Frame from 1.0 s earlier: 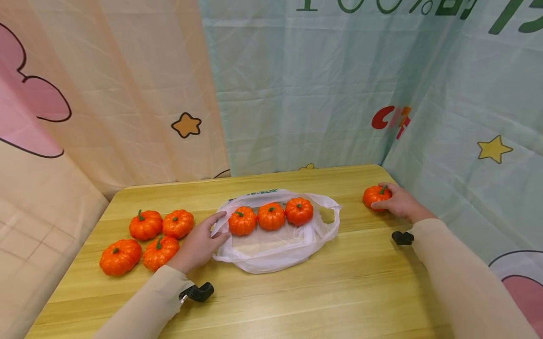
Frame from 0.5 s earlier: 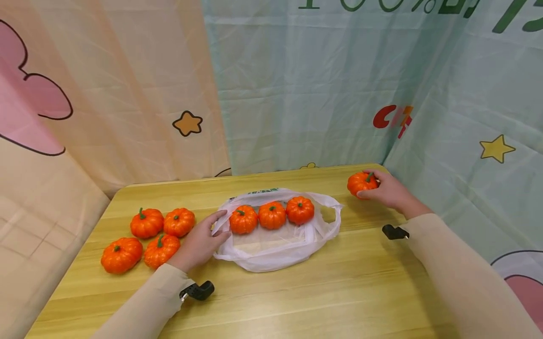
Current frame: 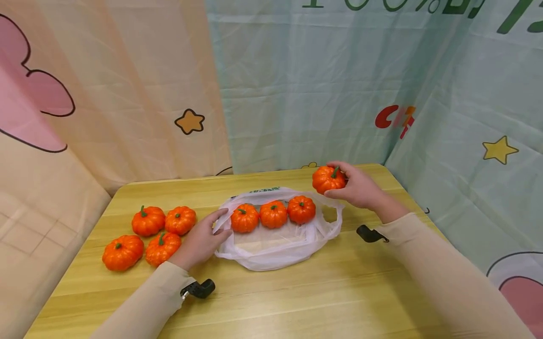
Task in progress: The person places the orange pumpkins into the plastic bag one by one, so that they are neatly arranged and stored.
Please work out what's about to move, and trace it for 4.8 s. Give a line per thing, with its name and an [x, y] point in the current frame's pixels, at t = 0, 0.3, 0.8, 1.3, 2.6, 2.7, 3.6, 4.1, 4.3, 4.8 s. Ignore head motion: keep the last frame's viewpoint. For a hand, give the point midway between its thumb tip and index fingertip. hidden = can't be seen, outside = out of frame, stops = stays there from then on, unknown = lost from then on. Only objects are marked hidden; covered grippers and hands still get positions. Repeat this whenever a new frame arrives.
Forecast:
small orange pumpkin: [328, 180] [306, 189] [272, 212] [256, 230] [248, 242] stops
left hand: [228, 221] [227, 220] [226, 221] [226, 221] [227, 222] [227, 222] [227, 222] [210, 216] [192, 213] [147, 219]
right hand: [325, 180] [301, 189] [266, 212] [249, 228] [245, 241] [245, 241] [247, 237] [273, 218] [292, 209] [316, 204]

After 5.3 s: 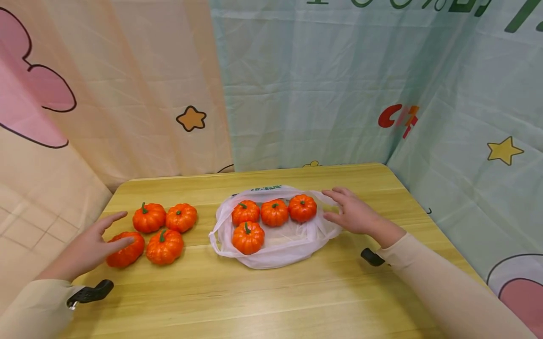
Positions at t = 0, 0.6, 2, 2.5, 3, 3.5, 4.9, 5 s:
small orange pumpkin: [125, 250] [125, 250] [124, 248] [121, 244] [129, 232] [160, 221] [249, 217] [252, 216]
left hand: [127, 226] [120, 232] [125, 241] [121, 236] [130, 222] [160, 214] [254, 213] [258, 213]

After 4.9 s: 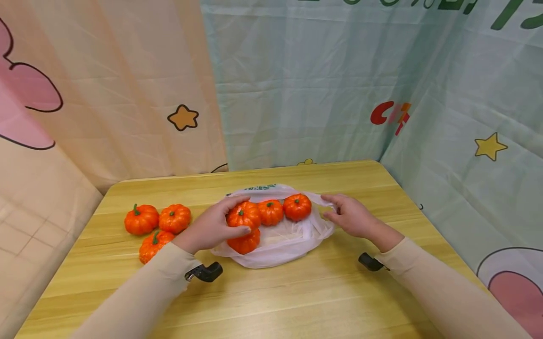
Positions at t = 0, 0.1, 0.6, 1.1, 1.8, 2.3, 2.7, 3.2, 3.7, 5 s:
small orange pumpkin: [243, 218] [247, 217] [264, 218] [273, 222] [275, 228] [276, 228] [276, 233] stops
left hand: [249, 213] [252, 213] [269, 214] [278, 219] [280, 226] [280, 228] [277, 230] [276, 230] [277, 230] [193, 229]

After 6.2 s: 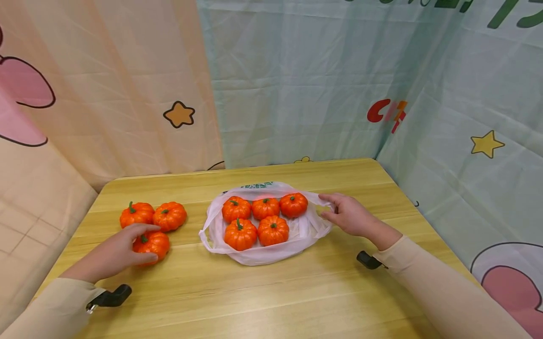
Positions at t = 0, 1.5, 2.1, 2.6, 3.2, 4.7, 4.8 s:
small orange pumpkin: [152, 246] [151, 247] [151, 249] [152, 248] [185, 228] [284, 210] [288, 211]
left hand: [157, 246] [154, 247] [155, 248] [156, 248] [189, 228] [286, 210] [291, 209]

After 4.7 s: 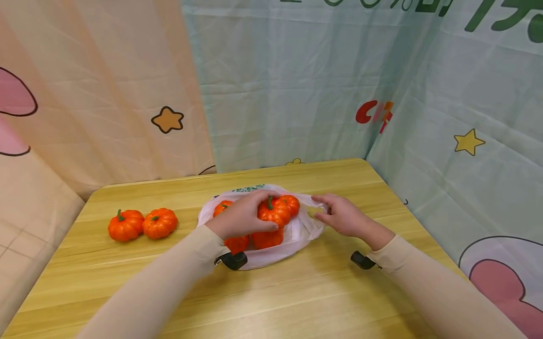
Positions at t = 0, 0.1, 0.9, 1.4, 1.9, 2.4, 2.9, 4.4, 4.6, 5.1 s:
small orange pumpkin: [273, 213] [277, 213] [292, 219] [295, 222] [295, 225] stops
left hand: [278, 212] [282, 212] [296, 219] [300, 221] [301, 224] [300, 225] [298, 226] [251, 202] [236, 198] [205, 195]

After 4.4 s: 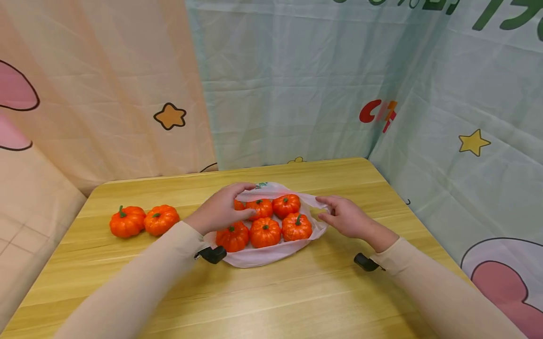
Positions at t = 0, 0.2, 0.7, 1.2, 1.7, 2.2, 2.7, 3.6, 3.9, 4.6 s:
left hand: [254, 200] [238, 196] [207, 193] [188, 192] [162, 193] [129, 200] [119, 212] [121, 221] stops

